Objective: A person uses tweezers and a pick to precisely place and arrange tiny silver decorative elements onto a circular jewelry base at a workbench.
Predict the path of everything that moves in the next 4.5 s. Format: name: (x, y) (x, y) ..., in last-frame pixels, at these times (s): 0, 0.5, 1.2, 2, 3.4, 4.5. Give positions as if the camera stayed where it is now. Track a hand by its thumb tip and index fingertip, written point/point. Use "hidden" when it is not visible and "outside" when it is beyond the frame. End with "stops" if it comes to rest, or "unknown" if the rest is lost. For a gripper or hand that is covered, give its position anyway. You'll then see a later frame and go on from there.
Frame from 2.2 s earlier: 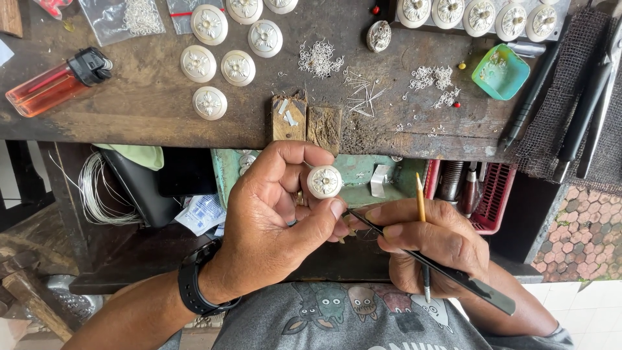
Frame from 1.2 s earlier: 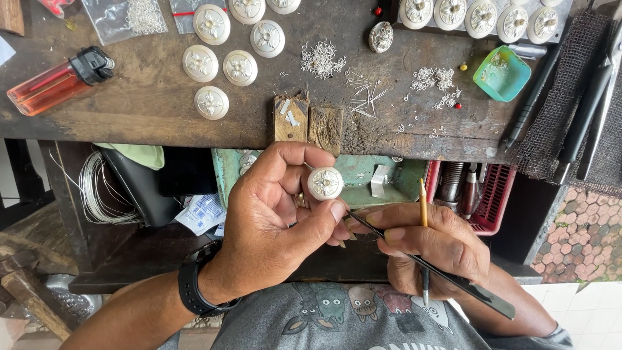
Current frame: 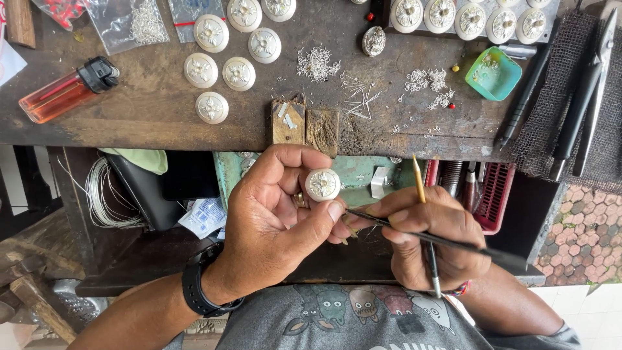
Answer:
round silver floral jewelry base: (323, 185) (324, 188) (323, 186) (326, 187) (328, 187) (338, 190)
long dark metal tweezers: (435, 240) (429, 194) (438, 202) (444, 229) (439, 242) (604, 163)
thin yellow and black pick: (426, 227) (426, 204) (432, 208) (434, 224) (433, 230) (602, 160)
left hand: (339, 204)/(327, 167) (341, 207)/(327, 171) (344, 207)/(327, 167) (344, 206)/(329, 168) (346, 206)/(329, 170) (354, 209)/(341, 174)
right hand: (398, 230)/(398, 226) (399, 209)/(405, 195) (405, 213)/(412, 200) (404, 222)/(405, 223) (398, 232)/(405, 223) (566, 135)/(577, 133)

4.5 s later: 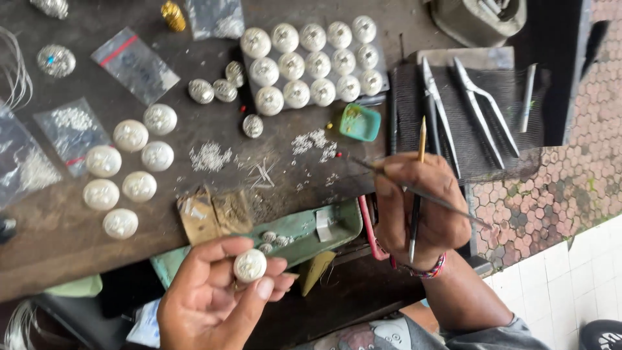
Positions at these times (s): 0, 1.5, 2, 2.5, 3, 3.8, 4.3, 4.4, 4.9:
round silver floral jewelry base: (250, 265) (258, 269) (259, 267) (252, 253) (251, 261) (256, 267) (157, 262) (131, 259) (167, 262)
long dark metal tweezers: (420, 192) (398, 140) (404, 139) (404, 233) (337, 300) (335, 297) (376, 273) (362, 286) (329, 243)
thin yellow and black pick: (418, 190) (400, 142) (406, 143) (402, 221) (333, 280) (332, 279) (361, 252) (350, 267) (335, 242)
left hand: (268, 279)/(252, 249) (273, 284)/(257, 251) (275, 283)/(258, 249) (264, 271)/(256, 233) (261, 282)/(254, 237) (270, 286)/(263, 242) (184, 280)/(153, 235) (157, 275)/(124, 232) (193, 270)/(164, 233)
right hand: (389, 177)/(396, 173) (375, 121)/(379, 117) (383, 122)/(386, 118) (368, 211)/(383, 205) (311, 295)/(304, 281) (308, 291)/(307, 280) (335, 269)/(343, 257) (326, 290)/(324, 273) (317, 245)/(315, 234)

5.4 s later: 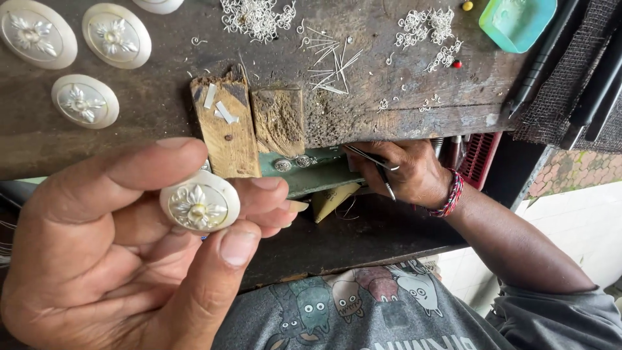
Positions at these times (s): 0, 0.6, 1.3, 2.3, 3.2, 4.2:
round silver floral jewelry base: (200, 202) (222, 206) (243, 221) (283, 263) (274, 237) (296, 243)
long dark metal tweezers: (367, 157) (364, 155) (376, 184) (433, 188) (431, 288) (470, 255)
thin yellow and black pick: (380, 173) (378, 172) (382, 189) (456, 209) (453, 283) (476, 272)
left hand: (222, 211)/(174, 140) (259, 232)/(209, 154) (278, 253)/(240, 176) (320, 292)/(284, 231) (306, 266)/(275, 199) (330, 274)/(297, 215)
right hand: (362, 158)/(353, 141) (358, 157)/(348, 142) (350, 172)/(349, 164) (402, 208)/(395, 187) (398, 294)/(389, 272) (426, 268)/(431, 241)

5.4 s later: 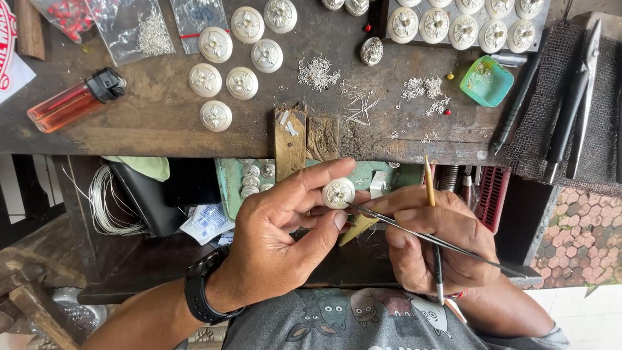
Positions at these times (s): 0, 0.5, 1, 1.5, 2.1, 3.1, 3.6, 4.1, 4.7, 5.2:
long dark metal tweezers: (434, 240) (429, 239) (428, 240) (427, 239) (431, 237) (434, 247) (409, 277) (403, 270) (402, 267) (399, 262)
thin yellow and black pick: (434, 229) (430, 229) (428, 230) (427, 229) (434, 229) (432, 234) (421, 257) (414, 250) (414, 246) (412, 243)
right hand: (400, 232)/(387, 225) (393, 231)/(391, 224) (392, 232)/(394, 220) (392, 234)/(389, 223) (398, 229)/(390, 231) (398, 238)/(399, 230) (381, 263)/(393, 246) (397, 262)/(389, 242) (390, 262)/(387, 238) (385, 261)/(384, 235)

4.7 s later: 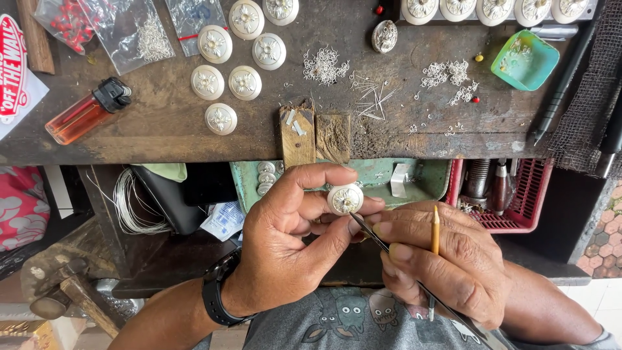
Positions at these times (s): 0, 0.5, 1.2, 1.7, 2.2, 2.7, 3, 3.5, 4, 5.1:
round silver floral jewelry base: (345, 199) (344, 199) (345, 198) (344, 200) (332, 201) (324, 207) (325, 209) (346, 231) (348, 212) (348, 197)
long dark metal tweezers: (420, 285) (417, 278) (418, 277) (453, 282) (486, 274) (488, 312) (491, 307) (482, 297) (453, 277) (456, 260)
thin yellow and black pick: (433, 262) (432, 258) (433, 257) (457, 255) (485, 258) (489, 305) (493, 313) (484, 304) (457, 266) (460, 246)
left hand: (354, 220)/(350, 180) (358, 221)/(351, 180) (357, 221)/(351, 178) (357, 221)/(353, 179) (343, 227)/(344, 171) (333, 231)/(333, 176) (334, 233)/(334, 180) (368, 250)/(349, 213) (365, 236)/(357, 191) (367, 218)/(351, 175)
right hand: (407, 278)/(403, 252) (401, 276)/(400, 248) (402, 275)/(403, 247) (414, 247)/(395, 225) (440, 253)/(442, 245) (442, 288)/(462, 279) (450, 290)/(468, 277) (444, 286)/(454, 268) (419, 262)/(427, 244) (423, 244)/(433, 233)

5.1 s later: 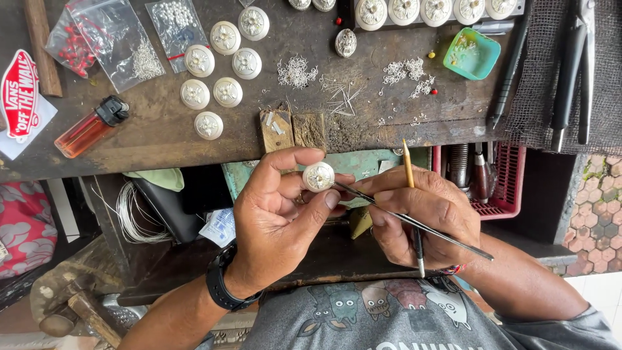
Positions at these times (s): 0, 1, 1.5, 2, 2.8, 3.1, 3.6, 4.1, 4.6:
round silver floral jewelry base: (318, 177) (309, 185) (296, 186) (296, 186) (295, 186) (295, 187) (293, 187) (298, 188) (299, 189)
long dark metal tweezers: (411, 221) (419, 197) (418, 245) (404, 250) (390, 253) (397, 249) (409, 240) (406, 237) (409, 234)
thin yellow and black pick: (413, 208) (416, 201) (418, 225) (404, 230) (391, 234) (397, 230) (407, 225) stops
left hand: (335, 194)/(320, 158) (328, 203)/(307, 166) (315, 202)/(296, 168) (316, 200)/(295, 168) (313, 200)/(295, 169) (313, 201)/(295, 169) (312, 204)/(297, 167) stops
right hand: (383, 210)/(390, 199) (385, 199)/(396, 186) (381, 242)/(388, 221) (374, 249)/(371, 232) (364, 251)/(362, 232) (368, 240)/(372, 227) (376, 228)/(384, 218) (376, 226)/(379, 217) (376, 223)/(374, 219)

